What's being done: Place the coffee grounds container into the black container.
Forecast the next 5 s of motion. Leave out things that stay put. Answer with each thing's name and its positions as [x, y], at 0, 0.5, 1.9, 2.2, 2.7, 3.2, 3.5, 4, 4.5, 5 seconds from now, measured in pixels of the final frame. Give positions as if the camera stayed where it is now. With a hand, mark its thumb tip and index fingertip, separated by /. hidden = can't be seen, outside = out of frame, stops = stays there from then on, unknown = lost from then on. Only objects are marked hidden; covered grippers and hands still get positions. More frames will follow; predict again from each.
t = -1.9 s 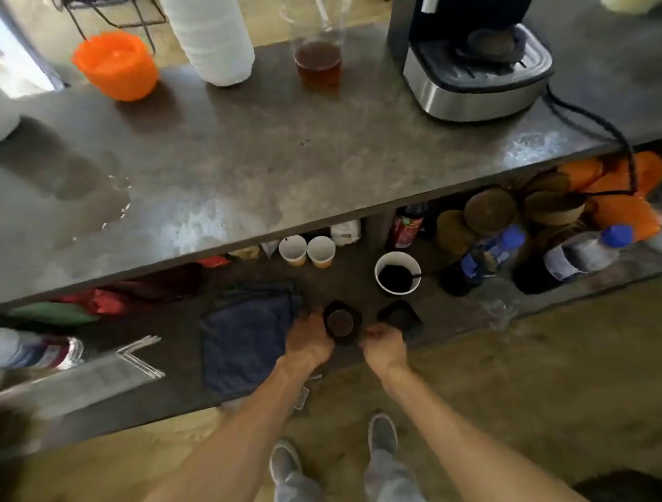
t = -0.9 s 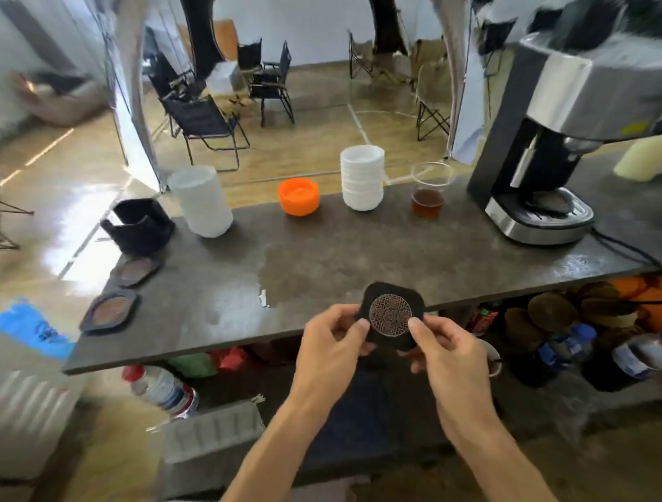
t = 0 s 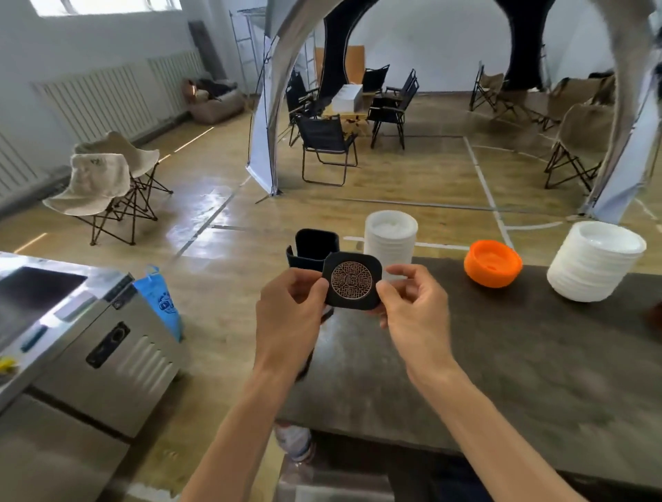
black square coaster with copper pattern: [352, 281] [308, 227] [312, 260] hidden hidden hidden hidden hidden hidden hidden
left hand: [322, 278]/[326, 277] [278, 232]/[292, 224] [290, 244]/[297, 260] [292, 247]/[291, 241] [538, 389]/[548, 386] outside outside outside outside outside
right hand: [382, 282]/[384, 271] [313, 229]/[319, 226] [331, 240]/[322, 254] [334, 257]/[325, 264] [579, 401]/[563, 390] outside outside outside outside outside

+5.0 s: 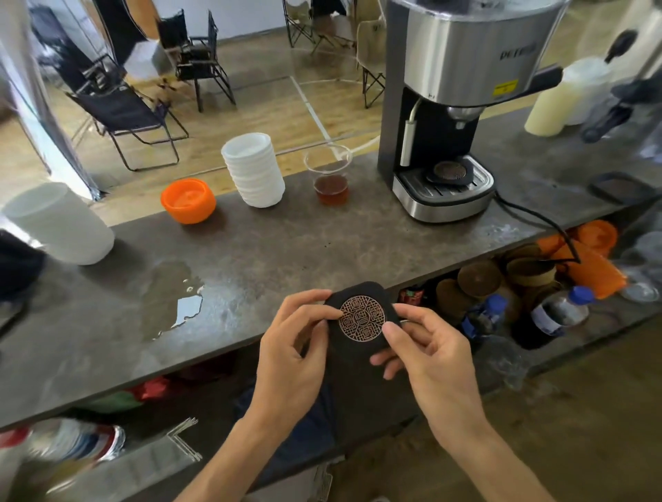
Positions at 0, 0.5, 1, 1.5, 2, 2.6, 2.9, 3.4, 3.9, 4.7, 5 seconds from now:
black square coaster with copper pattern: [362, 318] [378, 299] [291, 292] [20, 289] outside outside outside outside hidden hidden hidden
left hand: [320, 323]/[341, 315] [366, 314]/[369, 308] [265, 295]/[275, 299] outside outside outside outside outside outside outside outside
right hand: [386, 326]/[388, 306] [392, 325]/[391, 314] [320, 284]/[317, 285] [53, 287]/[58, 286] outside outside/[24, 249] outside [5, 313]/[27, 307] outside outside outside

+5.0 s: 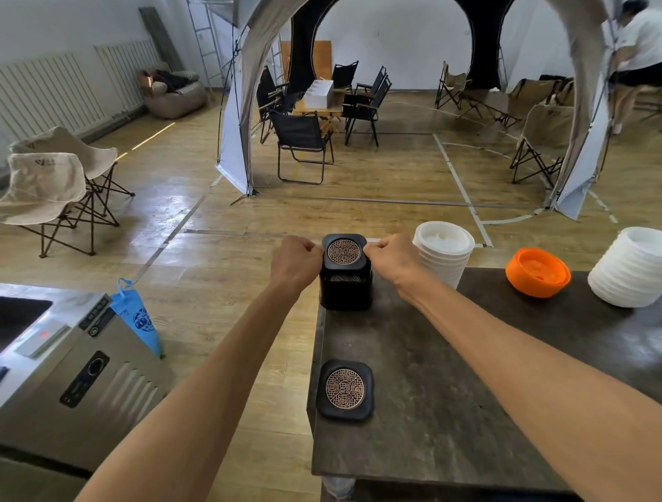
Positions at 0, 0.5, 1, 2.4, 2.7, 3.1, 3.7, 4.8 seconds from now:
black square coaster with copper pattern: [344, 252] [346, 275] [347, 281] [347, 281] [347, 281] [347, 281] hidden hidden
black square coaster with copper pattern: [344, 389] [344, 389] [344, 389] [386, 368] [378, 363] [370, 355] [365, 285] [345, 277]
left hand: [316, 245]/[321, 260] [323, 270]/[318, 280] [333, 277]/[322, 278] [370, 364]/[381, 364] [356, 353]/[370, 358] [354, 320]/[372, 344] [331, 276]/[342, 290] [322, 263]/[320, 277]
right hand: [369, 249]/[375, 262] [366, 272]/[369, 273] [375, 275]/[379, 288] [397, 350]/[393, 341] [399, 333]/[380, 354] [388, 341]/[370, 347] [384, 279]/[383, 290] [367, 264]/[380, 277]

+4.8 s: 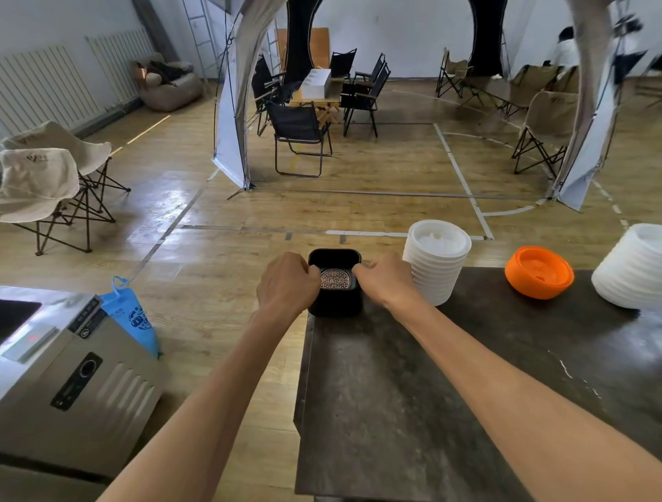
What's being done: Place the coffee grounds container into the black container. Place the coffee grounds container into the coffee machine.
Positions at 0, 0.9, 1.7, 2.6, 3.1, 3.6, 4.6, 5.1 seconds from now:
black square coaster with copper pattern: hidden outside outside outside outside [433, 318] [334, 277] [335, 278]
left hand: [309, 266]/[308, 280] outside outside outside [641, 372]/outside [398, 308]/[400, 307] [314, 270]/[306, 280] [314, 263]/[305, 275]
right hand: [358, 266]/[371, 280] outside outside outside outside [458, 320]/[442, 331] [354, 270]/[363, 271] [354, 264]/[363, 268]

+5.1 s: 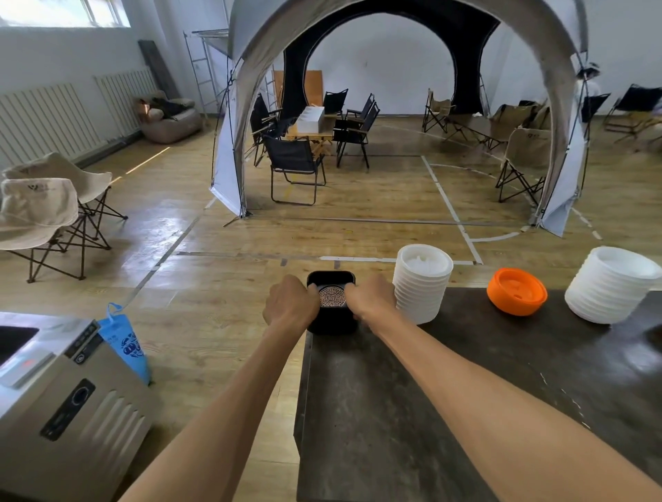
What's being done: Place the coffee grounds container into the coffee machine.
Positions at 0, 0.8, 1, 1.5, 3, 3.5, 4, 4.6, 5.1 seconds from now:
black square coaster with copper pattern: outside outside outside outside outside outside [439, 339] [331, 288] [331, 294]
left hand: [312, 284]/[304, 295] outside outside outside outside [636, 435]/[656, 443] [399, 334]/[409, 336] [307, 288]/[317, 286] [307, 295]/[313, 297]
right hand: [349, 284]/[358, 289] outside outside outside outside outside [460, 333]/[462, 324] [355, 292]/[346, 290] [349, 291]/[350, 293]

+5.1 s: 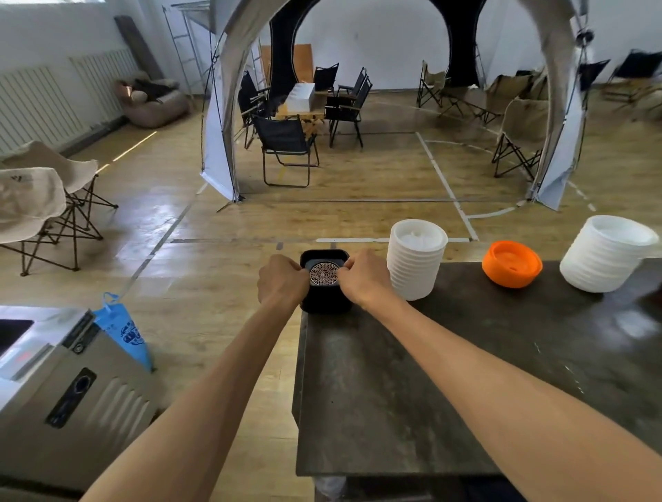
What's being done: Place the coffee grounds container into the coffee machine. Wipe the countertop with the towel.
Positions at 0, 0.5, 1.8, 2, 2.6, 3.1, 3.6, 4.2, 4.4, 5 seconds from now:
dark blue towel: outside outside outside outside outside outside outside outside outside [615, 417]
left hand: [300, 275]/[307, 278] [364, 302]/[362, 300] outside outside outside/[523, 491] [567, 499]/[552, 464] [603, 499]/[592, 468] outside outside [637, 435]/[639, 397]
right hand: [343, 270]/[343, 272] [423, 303]/[419, 315] outside outside outside/[548, 492] outside/[576, 473] outside/[607, 474] outside outside [661, 422]/[641, 381]

